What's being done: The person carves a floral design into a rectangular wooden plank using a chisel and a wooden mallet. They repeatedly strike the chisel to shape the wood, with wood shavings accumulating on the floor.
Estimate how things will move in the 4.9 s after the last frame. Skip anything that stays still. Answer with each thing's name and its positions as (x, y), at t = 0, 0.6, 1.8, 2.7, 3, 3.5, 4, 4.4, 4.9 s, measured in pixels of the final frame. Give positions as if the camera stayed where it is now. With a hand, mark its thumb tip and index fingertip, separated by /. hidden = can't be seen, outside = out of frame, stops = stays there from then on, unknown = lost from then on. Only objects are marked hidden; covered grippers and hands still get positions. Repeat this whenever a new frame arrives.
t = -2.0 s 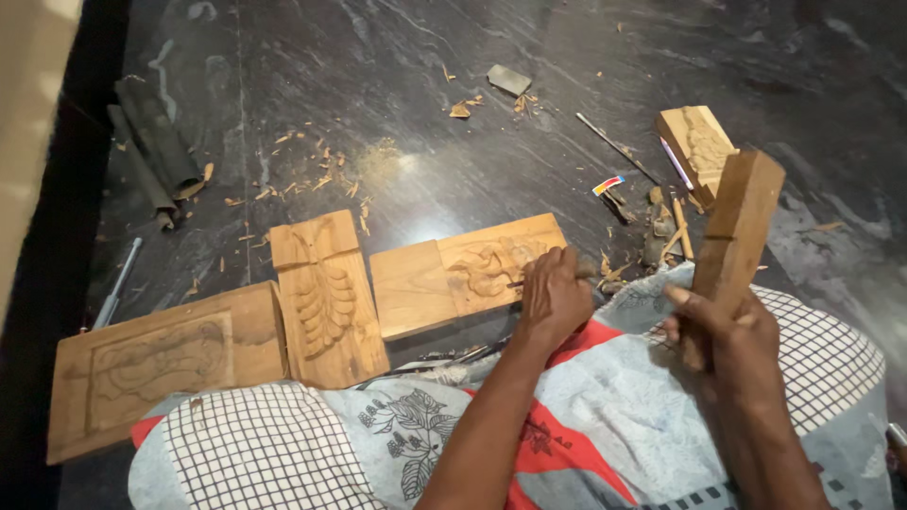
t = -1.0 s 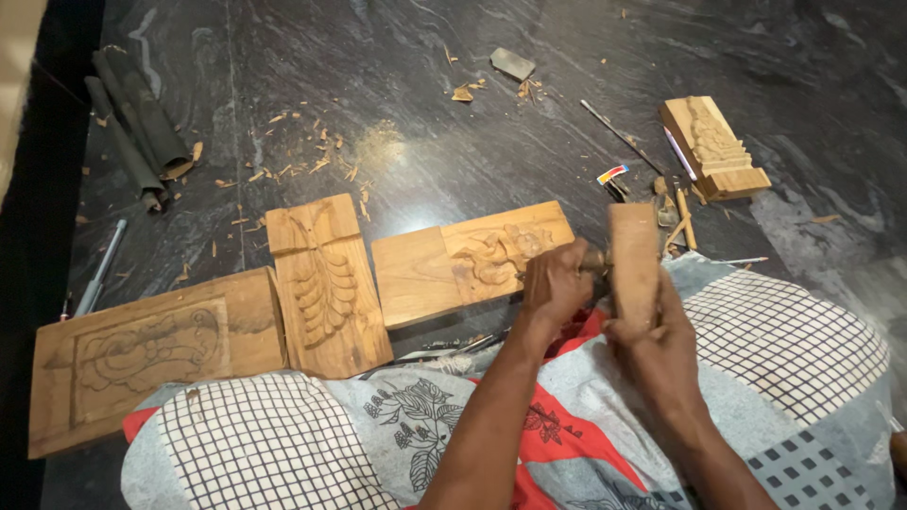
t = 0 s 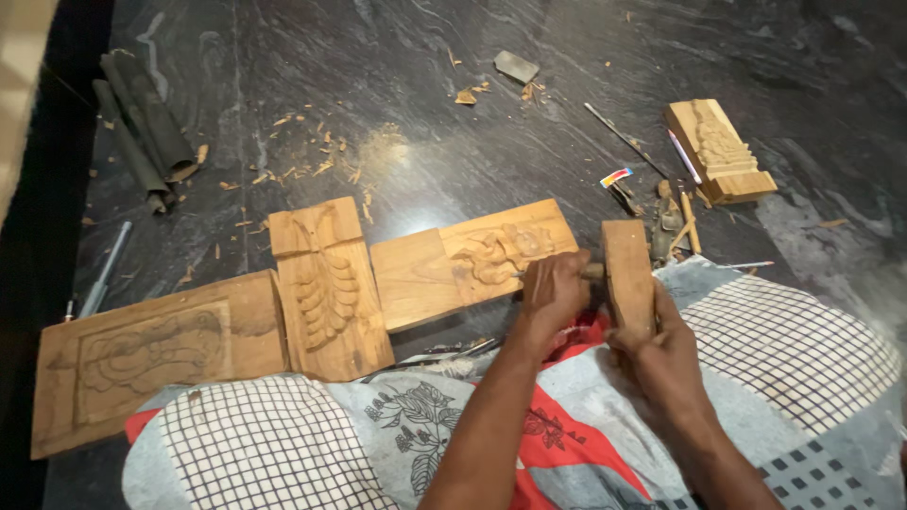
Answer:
wooden block mallet: (629, 289) (661, 286) (639, 286) (646, 275) (636, 283) (691, 268) (661, 277) (627, 287) (623, 295)
left hand: (576, 275)/(583, 269) (583, 263)/(584, 262) (580, 272)/(587, 264) (579, 267)/(584, 259) (576, 271)/(581, 267) (583, 297)/(606, 284) (577, 285)/(593, 266) (573, 284)/(586, 277) (575, 292)/(587, 276)
right hand: (611, 335)/(628, 275) (633, 321)/(656, 281) (615, 325)/(630, 282) (622, 323)/(652, 269) (615, 334)/(639, 271) (655, 304)/(676, 290) (641, 315)/(670, 275) (612, 335)/(641, 280) (601, 334)/(624, 284)

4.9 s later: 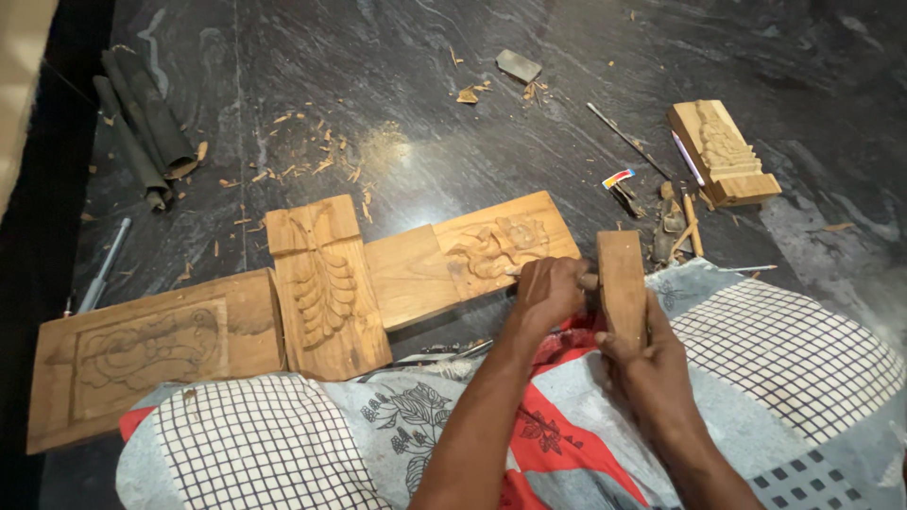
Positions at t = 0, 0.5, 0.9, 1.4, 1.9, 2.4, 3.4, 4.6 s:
wooden block mallet: (624, 297) (627, 290) (648, 287) (647, 286) (635, 291) (623, 294) (637, 290) (629, 303)
left hand: (575, 293)/(587, 277) (568, 286)/(577, 281) (585, 292)/(586, 285) (576, 284)/(580, 277) (572, 287)/(575, 280) (572, 281)/(574, 274) (561, 299)/(566, 298) (582, 295)/(568, 297)
right hand: (600, 336)/(624, 286) (603, 328)/(635, 280) (625, 316)/(644, 282) (624, 316)/(643, 277) (605, 329)/(633, 285) (598, 333)/(624, 288) (606, 328)/(642, 283) (590, 346)/(639, 297)

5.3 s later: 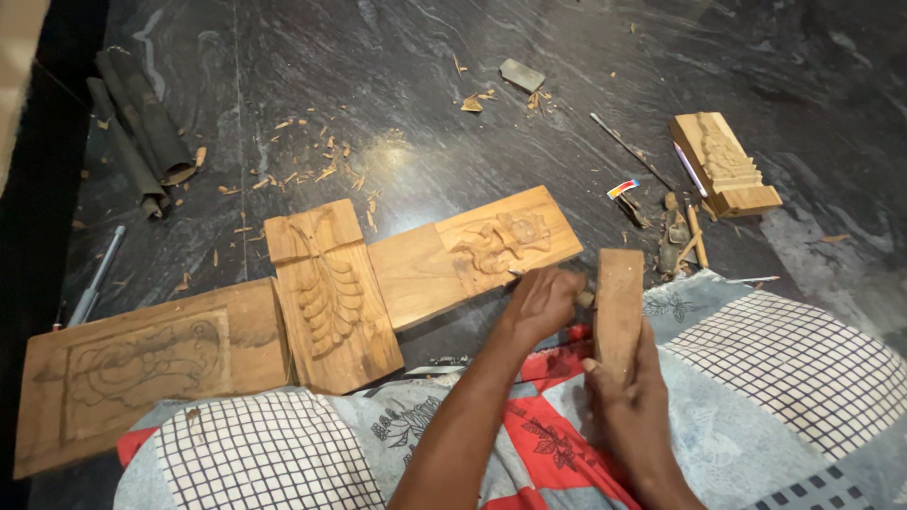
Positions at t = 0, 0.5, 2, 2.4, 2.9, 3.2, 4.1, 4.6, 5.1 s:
wooden block mallet: (618, 319) (619, 312) (647, 305) (618, 308) (631, 307) (634, 307) (614, 311) (632, 305) (633, 307)
left hand: (567, 294)/(567, 296) (573, 283)/(574, 284) (566, 275)/(578, 273) (577, 272)/(574, 278) (572, 289)/(574, 291) (570, 278)/(571, 287) (573, 275)/(572, 282) (572, 281)/(573, 286) (571, 275)/(578, 272)
right hand: (588, 364)/(633, 315) (591, 358)/(640, 312) (609, 355)/(660, 310) (593, 355)/(637, 310) (601, 351)/(639, 306) (604, 351)/(650, 307) (587, 354)/(632, 308) (602, 349)/(651, 306) (601, 349)/(657, 306)

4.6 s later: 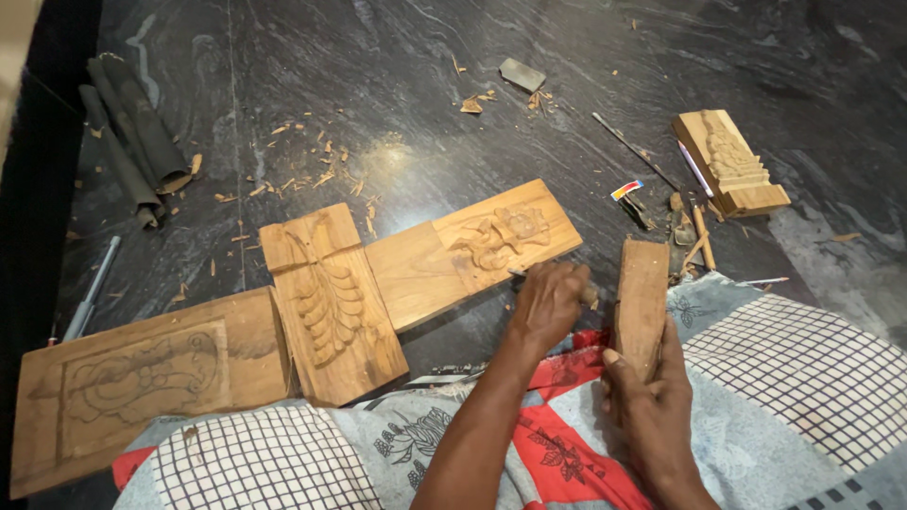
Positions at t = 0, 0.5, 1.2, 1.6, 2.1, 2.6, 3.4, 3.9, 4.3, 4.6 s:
wooden block mallet: (641, 312) (642, 314) (649, 314) (615, 316) (643, 308) (565, 249) (524, 252) (667, 224) (635, 211) (627, 214)
carving chisel: (553, 283) (552, 286) (551, 280) (549, 279) (549, 248) (447, 264) (448, 319) (498, 270) stops
wooden plank with floral carving: (472, 255) (472, 255) (472, 255) (472, 255) (472, 255) (492, 269) (432, 322) (424, 310) stops
left hand: (578, 285)/(579, 290) (578, 279)/(584, 276) (578, 275)/(574, 286) (570, 277)/(576, 279) (569, 247)/(566, 248) (472, 260)/(452, 253) (473, 319)/(461, 285) (540, 260)/(532, 241) (541, 263)/(530, 229) (537, 263)/(523, 228)
right hand: (610, 357)/(660, 312) (609, 357)/(666, 313) (599, 355)/(645, 312) (593, 362)/(635, 313) (601, 344)/(623, 316) (539, 287)/(597, 249) (519, 297)/(529, 251) (652, 263)/(652, 229) (623, 259)/(626, 224) (617, 263)/(621, 222)

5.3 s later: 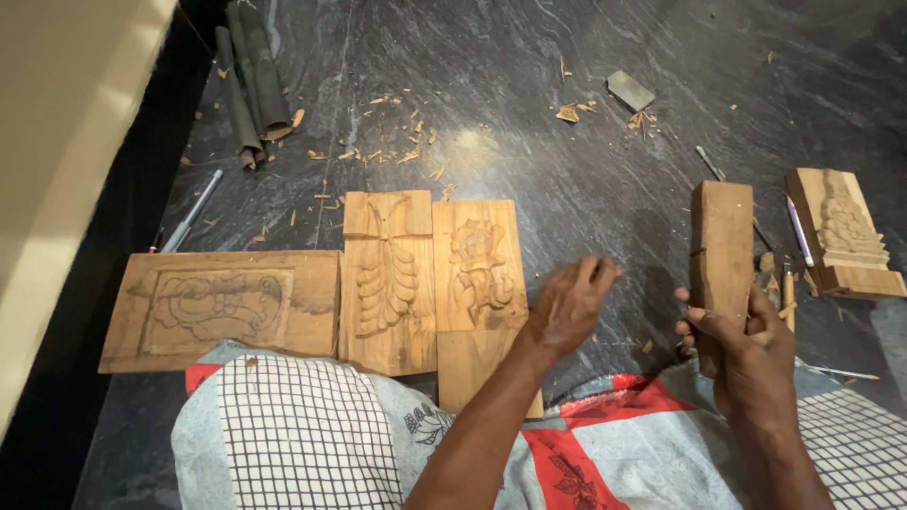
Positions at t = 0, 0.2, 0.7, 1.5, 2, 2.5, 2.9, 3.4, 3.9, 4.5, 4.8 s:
wooden block mallet: (723, 266) (717, 269) (710, 275) (688, 275) (688, 278) (655, 281) (648, 282) (681, 276) (644, 268) (681, 268) (672, 268)
left hand: (601, 285)/(613, 270) (594, 286)/(609, 257) (594, 277)/(603, 254) (598, 283)/(603, 276) (598, 286)/(602, 266) (593, 281)/(599, 271) (594, 281)/(595, 270) (600, 273)/(605, 261) (594, 274)/(598, 260) (588, 282)/(608, 247) (586, 269)/(595, 233)
right hand: (698, 310)/(712, 274) (694, 315)/(708, 276) (685, 322)/(702, 281) (655, 327)/(679, 294) (643, 326)/(668, 295) (633, 334)/(656, 297) (631, 335)/(653, 296) (644, 322)/(663, 305) (634, 324)/(665, 272) (643, 314)/(670, 281) (640, 317)/(666, 281)

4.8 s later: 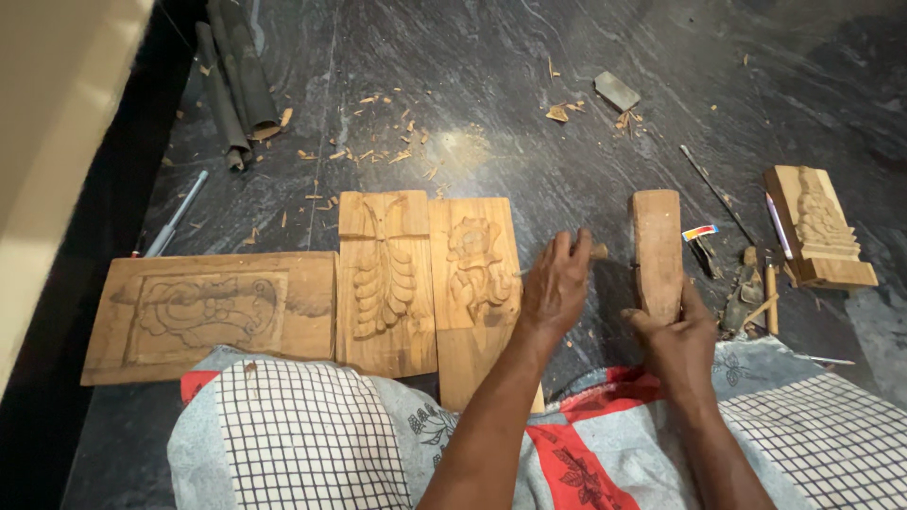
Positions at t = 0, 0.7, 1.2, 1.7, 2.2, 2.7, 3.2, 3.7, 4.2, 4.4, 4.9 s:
wooden block mallet: (658, 262) (649, 259) (629, 263) (636, 258) (638, 251) (694, 274) (687, 279) (657, 277) (638, 280) (664, 276) (683, 274)
left hand: (576, 265)/(584, 230) (578, 261)/(584, 232) (575, 264)/(584, 231) (578, 262)/(582, 229) (575, 259)/(579, 226) (589, 284)/(608, 248) (590, 278)/(596, 251) (589, 275)/(592, 244) (585, 276)/(590, 243) (587, 286)/(600, 249) (594, 277)/(597, 247)
right hand: (629, 310)/(652, 275) (624, 311)/(654, 261) (621, 315)/(645, 264) (620, 309)/(653, 260) (619, 305)/(648, 254) (664, 325)/(688, 289) (653, 327)/(673, 297) (631, 331)/(657, 281) (633, 330)/(659, 284) (635, 325)/(666, 281) (647, 320)/(671, 283)

